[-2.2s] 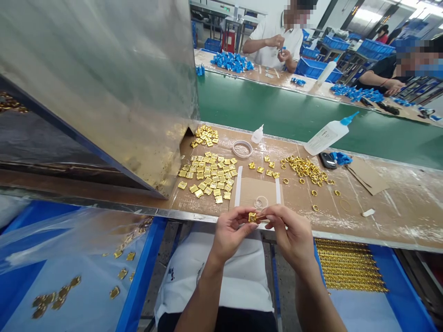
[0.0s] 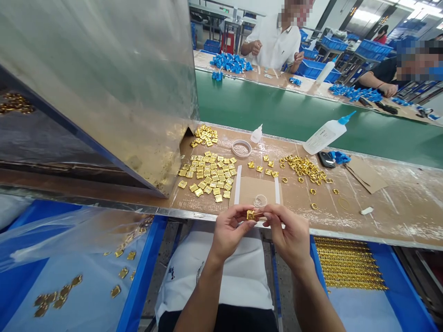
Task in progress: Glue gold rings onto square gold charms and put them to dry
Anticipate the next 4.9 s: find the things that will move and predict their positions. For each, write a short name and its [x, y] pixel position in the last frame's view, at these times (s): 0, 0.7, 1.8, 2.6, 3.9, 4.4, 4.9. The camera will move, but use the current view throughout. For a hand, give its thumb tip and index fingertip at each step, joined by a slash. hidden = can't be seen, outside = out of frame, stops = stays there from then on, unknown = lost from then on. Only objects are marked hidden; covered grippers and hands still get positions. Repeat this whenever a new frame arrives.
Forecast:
square gold charm: [251, 215] [250, 216] [250, 215] [249, 214] outside outside outside
left hand: [258, 221]/[256, 209] [258, 221]/[254, 210] [258, 222]/[254, 210] [255, 219]/[252, 208] outside outside outside
right hand: [267, 211]/[255, 215] [266, 214]/[252, 215] [264, 211]/[253, 215] [271, 208]/[261, 211] outside unknown

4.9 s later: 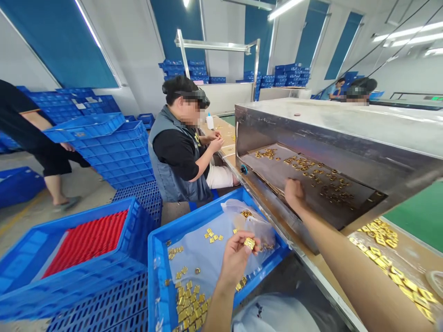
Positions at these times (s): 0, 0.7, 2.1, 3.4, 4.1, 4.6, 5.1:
square gold charm: [249, 243] [394, 322] outside outside outside outside outside
left hand: [251, 246]/[253, 237] outside/[397, 310] outside outside outside outside outside
right hand: [276, 184]/[275, 183] outside outside outside outside outside outside

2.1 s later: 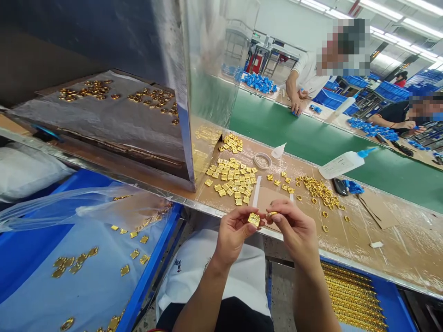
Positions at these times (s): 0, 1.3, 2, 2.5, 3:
square gold charm: [254, 219] [258, 221] [260, 222] [261, 225] [268, 227]
gold ring: [271, 215] [261, 220] [264, 222] [265, 223] [273, 226]
left hand: [258, 226]/[257, 211] [269, 229]/[263, 213] [272, 231]/[265, 214] [262, 227]/[265, 217] [272, 224]/[279, 227]
right hand: [272, 213]/[266, 213] [261, 218]/[259, 226] [264, 220]/[263, 226] [273, 229]/[269, 222] [269, 230]/[268, 226]

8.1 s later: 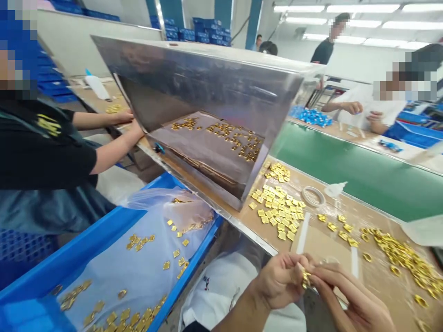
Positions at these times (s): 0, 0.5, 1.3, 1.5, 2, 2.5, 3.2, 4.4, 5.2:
square gold charm: [305, 279] [297, 263] [296, 260] [296, 259] [292, 258] [293, 255] [294, 256] [303, 273] [302, 273]
gold ring: [309, 279] [302, 265] [301, 262] [300, 261] [297, 259] [298, 257] [298, 257] [308, 276] [309, 276]
left hand: [304, 272]/[303, 280] [301, 249]/[299, 269] [302, 241]/[298, 262] [302, 242]/[298, 261] [297, 238]/[294, 258] [299, 239]/[295, 257] [298, 239]/[296, 259] [307, 254]/[301, 269] [306, 250]/[299, 273]
right hand: [314, 278]/[305, 273] [308, 270]/[304, 265] [306, 269]/[301, 273] [306, 266]/[300, 271] [303, 264]/[300, 271] [303, 261]/[300, 271] [302, 262]/[300, 270] [318, 270]/[307, 274] [321, 279]/[312, 276]

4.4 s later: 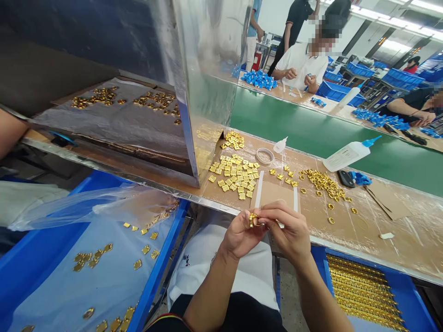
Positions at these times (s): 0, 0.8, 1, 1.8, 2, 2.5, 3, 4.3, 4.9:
square gold charm: [252, 219] [251, 220] [251, 217] [251, 220] [251, 220] [255, 223] [257, 223] [275, 222] [314, 201]
gold ring: [255, 220] [256, 220] [256, 218] [257, 220] [256, 220] [261, 224] [261, 224] [283, 224] [317, 202]
left hand: [254, 204]/[252, 217] [253, 201]/[250, 221] [253, 199]/[250, 220] [253, 200]/[252, 221] [252, 200]/[250, 221] [253, 211]/[255, 226] [256, 212]/[254, 227] [260, 206]/[258, 215] [259, 202]/[254, 216]
right hand: [261, 213]/[253, 219] [262, 219]/[257, 219] [259, 220]/[258, 223] [259, 222]/[257, 228] [259, 222]/[256, 227] [265, 218]/[259, 223] [267, 218]/[259, 224] [270, 229]/[270, 211] [307, 202]/[307, 192]

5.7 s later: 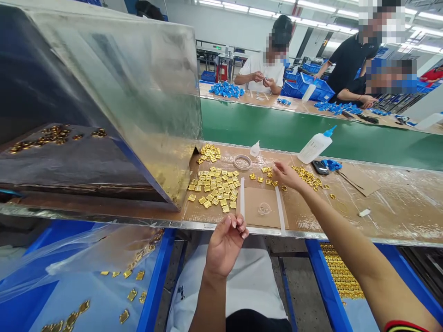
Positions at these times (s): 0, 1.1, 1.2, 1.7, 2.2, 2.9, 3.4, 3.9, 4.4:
small white glue bottle: [255, 149] [254, 148] [255, 148] [296, 182] [284, 224] [286, 221] [283, 215] stops
left hand: [233, 216]/[232, 230] [216, 205]/[220, 219] [216, 205]/[219, 219] [230, 209]/[231, 221] [235, 211]/[235, 222] [235, 212]/[236, 224] [236, 213]/[237, 224] [232, 214]/[232, 225] [233, 214]/[233, 226]
right hand: [271, 168]/[270, 164] [249, 150]/[253, 149] [250, 150]/[254, 149] [291, 186]/[290, 185] [278, 227]/[277, 224] [279, 219]/[283, 223] [277, 214]/[285, 217] stops

